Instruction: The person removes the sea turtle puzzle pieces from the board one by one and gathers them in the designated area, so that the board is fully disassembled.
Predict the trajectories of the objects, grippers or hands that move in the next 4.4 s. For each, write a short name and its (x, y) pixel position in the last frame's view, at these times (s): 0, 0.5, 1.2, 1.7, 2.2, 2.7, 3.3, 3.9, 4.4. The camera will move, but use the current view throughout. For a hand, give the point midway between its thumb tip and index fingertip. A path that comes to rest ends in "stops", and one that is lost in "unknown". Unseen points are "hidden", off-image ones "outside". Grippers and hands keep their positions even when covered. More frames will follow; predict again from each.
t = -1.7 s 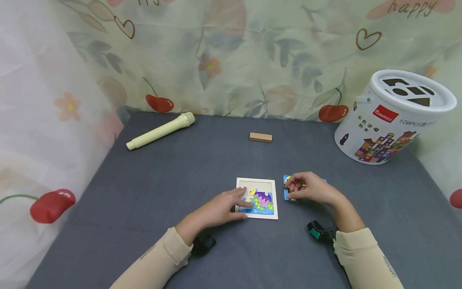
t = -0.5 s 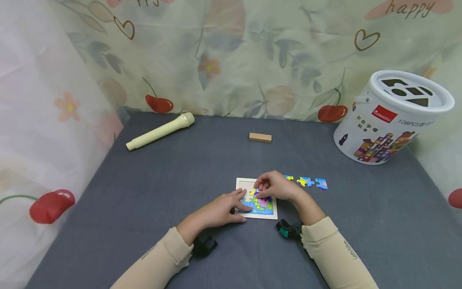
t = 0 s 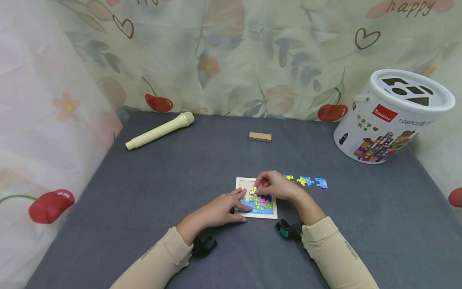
yellow, green and purple puzzle piece: (255, 196) (256, 195) (293, 193) (309, 195) stops
right hand: (254, 189) (256, 186) (291, 184) (307, 186) (306, 187) (306, 187) (306, 189) (304, 194) (303, 193)

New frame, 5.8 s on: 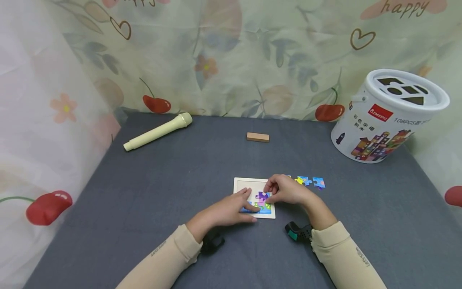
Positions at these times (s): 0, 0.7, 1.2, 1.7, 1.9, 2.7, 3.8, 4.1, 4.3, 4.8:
purple and pink puzzle piece: (263, 197) (263, 196) (263, 196) (263, 196) (263, 195) (287, 190) (319, 194) stops
right hand: (265, 195) (265, 193) (265, 193) (265, 193) (264, 191) (288, 185) (320, 190) stops

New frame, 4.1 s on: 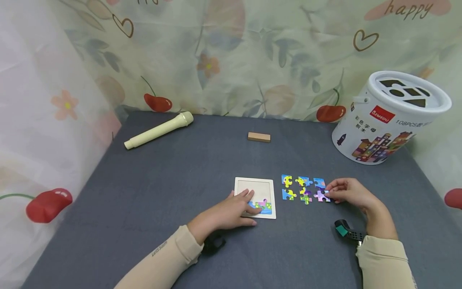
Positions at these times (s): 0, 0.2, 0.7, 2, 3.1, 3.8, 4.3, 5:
right hand: (322, 190) (322, 191) (320, 192) (299, 185) (245, 189) (245, 201) stops

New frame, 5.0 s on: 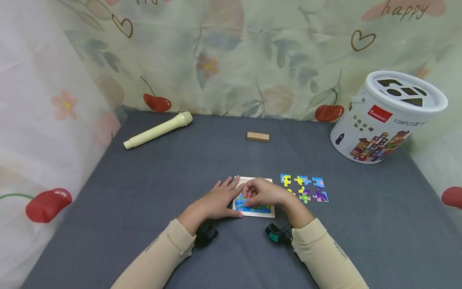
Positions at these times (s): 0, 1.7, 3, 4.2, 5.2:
blue corner puzzle piece: (242, 204) (284, 199) (289, 209) stops
right hand: (244, 200) (283, 195) (289, 205) (282, 199) (256, 202)

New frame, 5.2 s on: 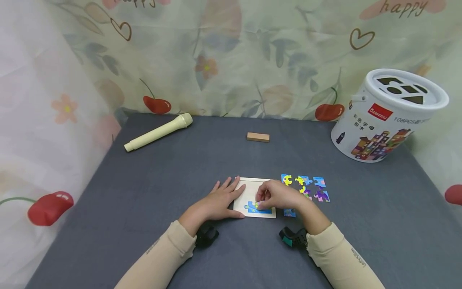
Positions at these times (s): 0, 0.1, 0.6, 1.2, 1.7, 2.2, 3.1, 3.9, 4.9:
blue and green puzzle piece: (253, 207) (253, 207) (253, 207) (253, 207) (253, 207) (253, 207) (252, 206) (281, 207) (307, 209)
right hand: (257, 202) (257, 202) (257, 204) (257, 203) (256, 203) (256, 204) (256, 204) (284, 203) (309, 205)

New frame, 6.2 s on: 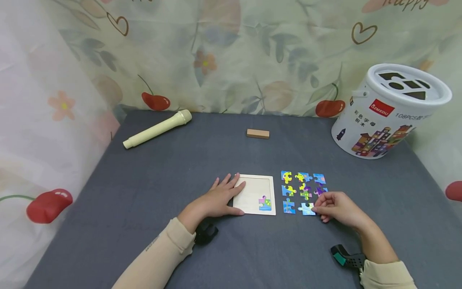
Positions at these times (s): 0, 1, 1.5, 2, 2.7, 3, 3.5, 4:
right hand: (310, 206) (308, 206) (309, 206) (309, 206) (290, 197) (276, 193) (263, 197) (263, 198)

